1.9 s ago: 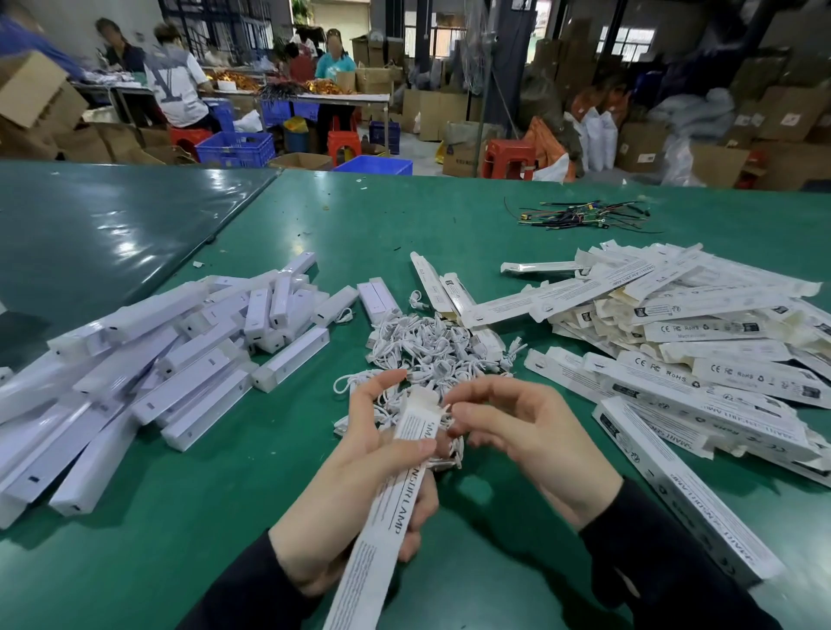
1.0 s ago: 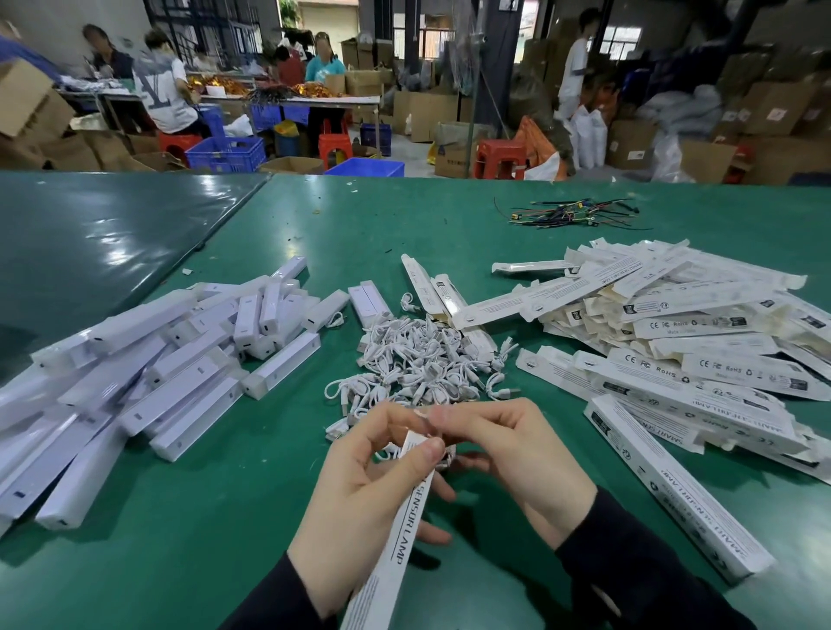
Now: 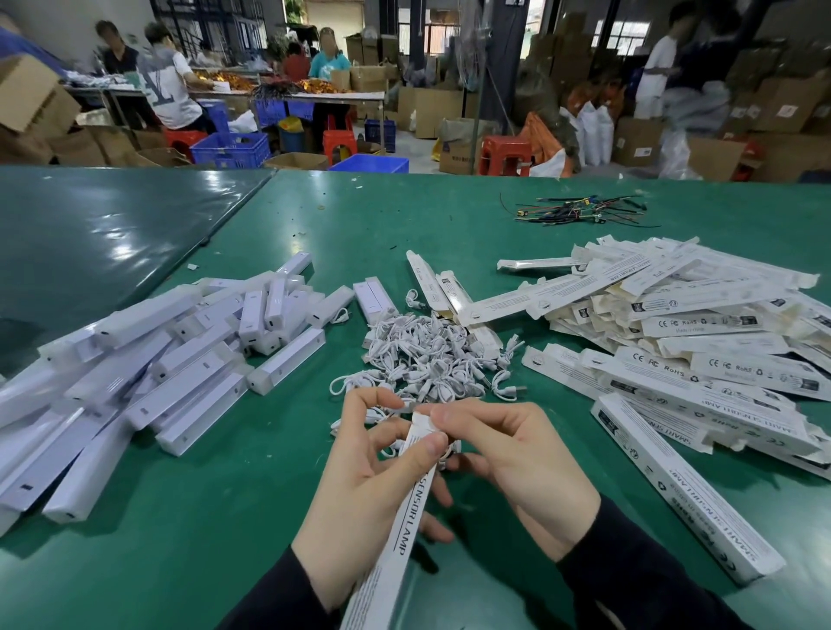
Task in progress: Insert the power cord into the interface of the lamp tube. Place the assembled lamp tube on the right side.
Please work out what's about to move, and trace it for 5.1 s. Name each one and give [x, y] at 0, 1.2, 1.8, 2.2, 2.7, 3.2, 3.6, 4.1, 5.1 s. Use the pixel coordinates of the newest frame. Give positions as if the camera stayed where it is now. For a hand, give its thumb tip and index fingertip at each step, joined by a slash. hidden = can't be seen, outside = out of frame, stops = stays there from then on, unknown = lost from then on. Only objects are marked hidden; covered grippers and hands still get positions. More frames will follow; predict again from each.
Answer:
white printed lamp box: [396, 535] [391, 542] [376, 551] [391, 531] [357, 509] [679, 516] [708, 522] [662, 512] [662, 512]
white printed lamp box: [684, 486] [684, 486] [684, 486] [684, 486] [684, 486] [684, 486] [684, 486] [708, 496] [724, 475]
left hand: [442, 445]/[405, 407] [463, 470]/[417, 393] [460, 474]/[421, 400] [363, 393]/[398, 395] [314, 383]/[362, 385] [332, 392]/[363, 392] [324, 401]/[351, 402] [335, 409]/[357, 405] [336, 410]/[354, 402]
right hand: [431, 414]/[411, 418] [426, 422]/[414, 422] [424, 440]/[420, 450] [443, 398]/[429, 358] [355, 537]/[343, 460] [634, 504]/[639, 479] [636, 473]/[653, 456] [664, 503]/[651, 459] [756, 474]/[706, 454]

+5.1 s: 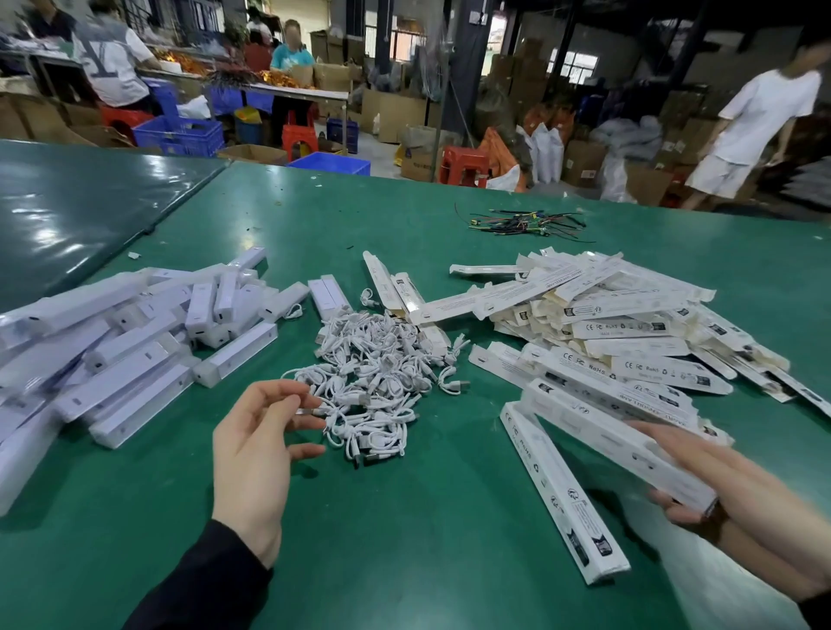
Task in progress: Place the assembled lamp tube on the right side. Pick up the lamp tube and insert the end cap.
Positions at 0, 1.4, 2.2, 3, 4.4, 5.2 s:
white printed lamp box: [617, 444] [585, 442] [584, 452] stops
white printed lamp box: [621, 390] [621, 390] [621, 390] [355, 457] [390, 508] [384, 518]
left hand: [288, 400]/[306, 392] [293, 402]/[307, 395] [297, 405]/[312, 397] [359, 395]/[358, 373] [398, 439]/[388, 399] [394, 447]/[385, 412]
right hand: [650, 450]/[614, 436] [604, 432]/[581, 419] [549, 418]/[558, 391] [361, 424]/[331, 421] [389, 417]/[395, 406] [400, 402]/[381, 405]

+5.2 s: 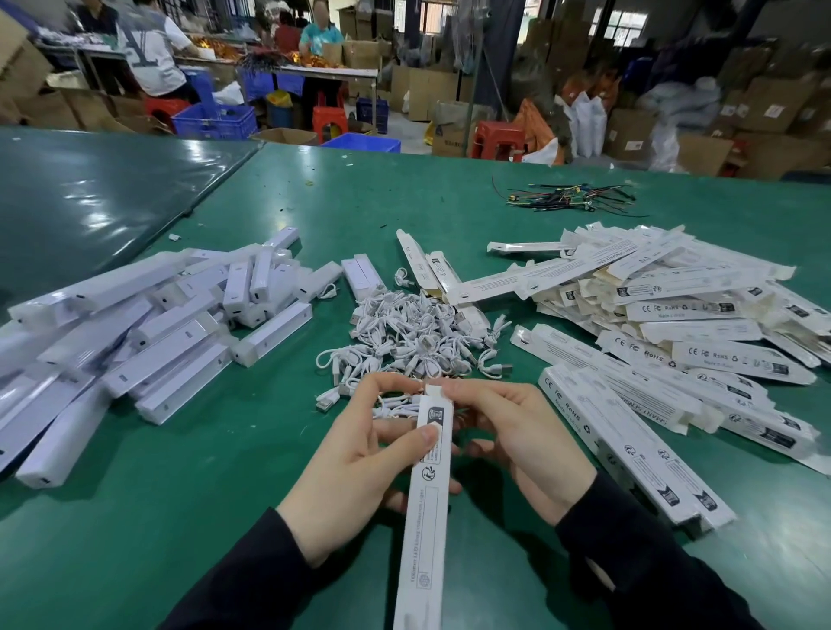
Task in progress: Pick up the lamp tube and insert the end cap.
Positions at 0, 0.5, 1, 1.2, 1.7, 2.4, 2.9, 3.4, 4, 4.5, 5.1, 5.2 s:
white printed lamp box: [426, 507] [418, 508] [336, 353] [326, 355] [331, 384] [337, 425] [380, 480] [392, 495] [392, 503] [383, 511] [383, 493] [383, 493]
short white lamp tube: [273, 333] [273, 333] [273, 333] [273, 333] [368, 327] [482, 321] [517, 364] [495, 386] [498, 369] [478, 372] hidden hidden
left hand: [435, 433]/[424, 395] [431, 430]/[417, 397] [391, 391]/[392, 424] [318, 337]/[362, 340] unknown
right hand: [440, 385]/[420, 387] [438, 386]/[418, 392] [399, 440]/[390, 396] [378, 432]/[401, 400] unknown

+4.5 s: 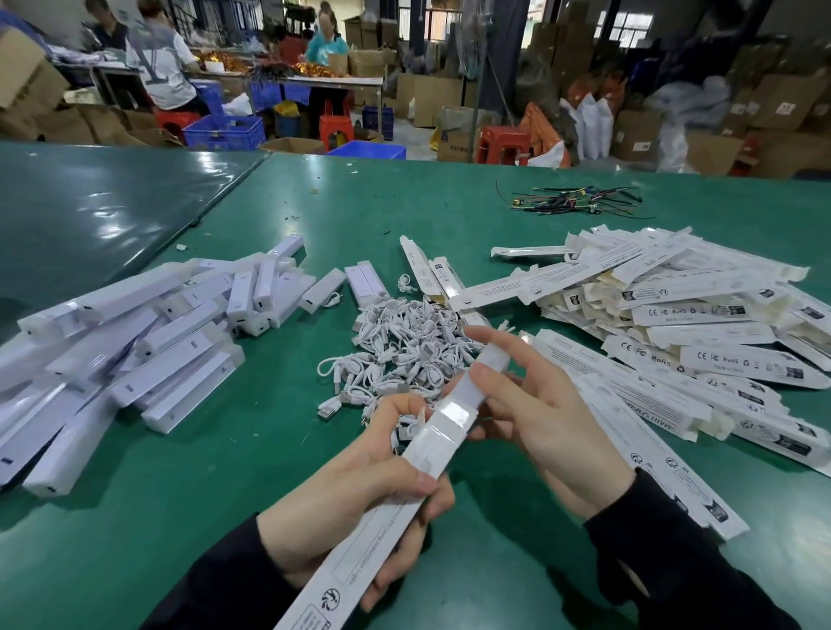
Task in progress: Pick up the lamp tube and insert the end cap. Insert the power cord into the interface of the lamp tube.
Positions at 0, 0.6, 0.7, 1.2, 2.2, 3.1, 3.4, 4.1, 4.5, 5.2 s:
white printed lamp box: [377, 522] [378, 504] [377, 504] [370, 498] [355, 487] [347, 491] [344, 489] [367, 523] [359, 525] [346, 532]
coiled white power cord: hidden hidden hidden hidden [424, 395] [416, 444] [404, 425] hidden hidden hidden
left hand: [435, 484]/[438, 420] [426, 468]/[439, 390] [426, 463]/[440, 380] [424, 455]/[412, 394] [391, 410]/[371, 361] [401, 422]/[390, 382] [406, 421]/[397, 381] [408, 409]/[440, 420] [405, 407]/[435, 419] outside
right hand: [472, 367]/[459, 333] [453, 369]/[428, 407] [450, 374]/[411, 413] [411, 428]/[406, 412] [439, 406]/[441, 407] [412, 428]/[413, 435] [401, 449]/[400, 402] [449, 404]/[437, 392] [445, 438]/[429, 416] [437, 447]/[423, 435]

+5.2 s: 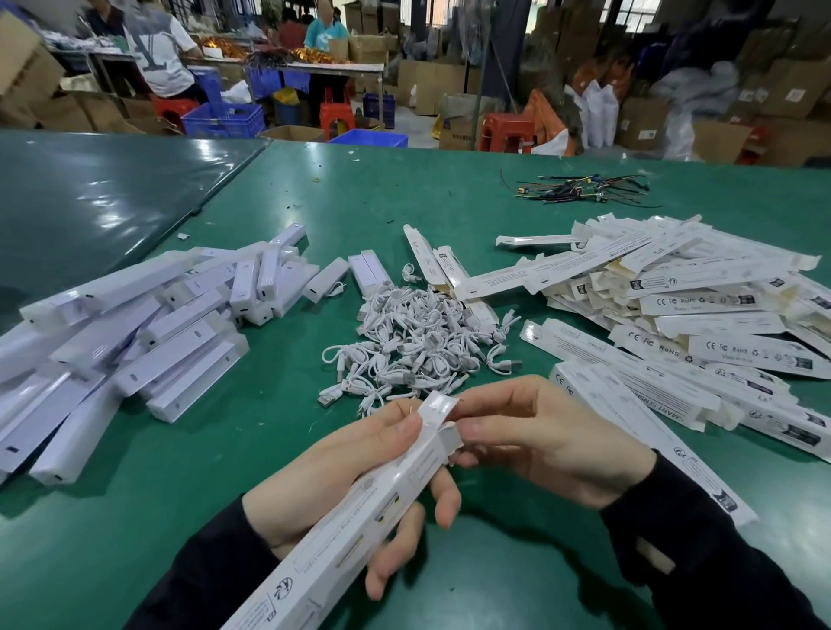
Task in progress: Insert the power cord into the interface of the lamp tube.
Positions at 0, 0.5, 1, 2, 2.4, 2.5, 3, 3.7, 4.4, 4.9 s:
white printed lamp box: [353, 522] [359, 526] [351, 514] [426, 497] [403, 508] [403, 495] [397, 492] [414, 506] [375, 504] [337, 477]
right hand: [444, 437]/[430, 425] [449, 454]/[439, 438] [445, 413]/[427, 404] [444, 390]/[439, 401] [443, 393]/[437, 378] [456, 379]/[450, 361] [476, 355]/[447, 351] [461, 388]/[441, 391] [448, 377]/[416, 397] [450, 379]/[423, 394]

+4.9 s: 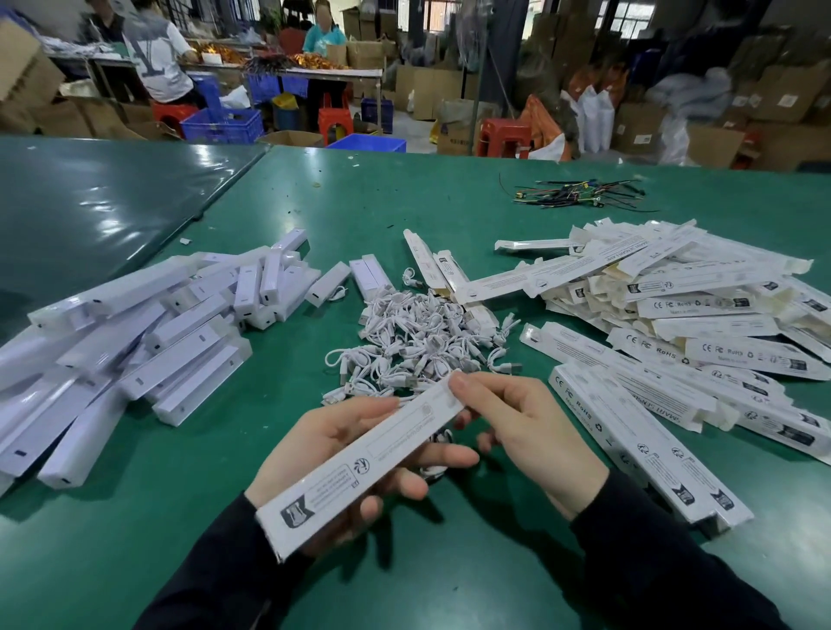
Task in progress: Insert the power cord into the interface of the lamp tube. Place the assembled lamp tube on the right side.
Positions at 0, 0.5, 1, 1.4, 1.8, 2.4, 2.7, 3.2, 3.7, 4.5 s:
white printed lamp box: [364, 465] [421, 504] [562, 473] [627, 459] [673, 450] [661, 448] stops
white printed lamp box: [634, 375] [634, 375] [634, 375] [634, 375] [634, 375] [601, 356] [532, 282] [372, 465] [400, 498] [427, 526]
left hand: [440, 273]/[503, 284] [453, 450]/[509, 500] unknown
right hand: [453, 381]/[426, 396] [466, 494]/[456, 440] unknown

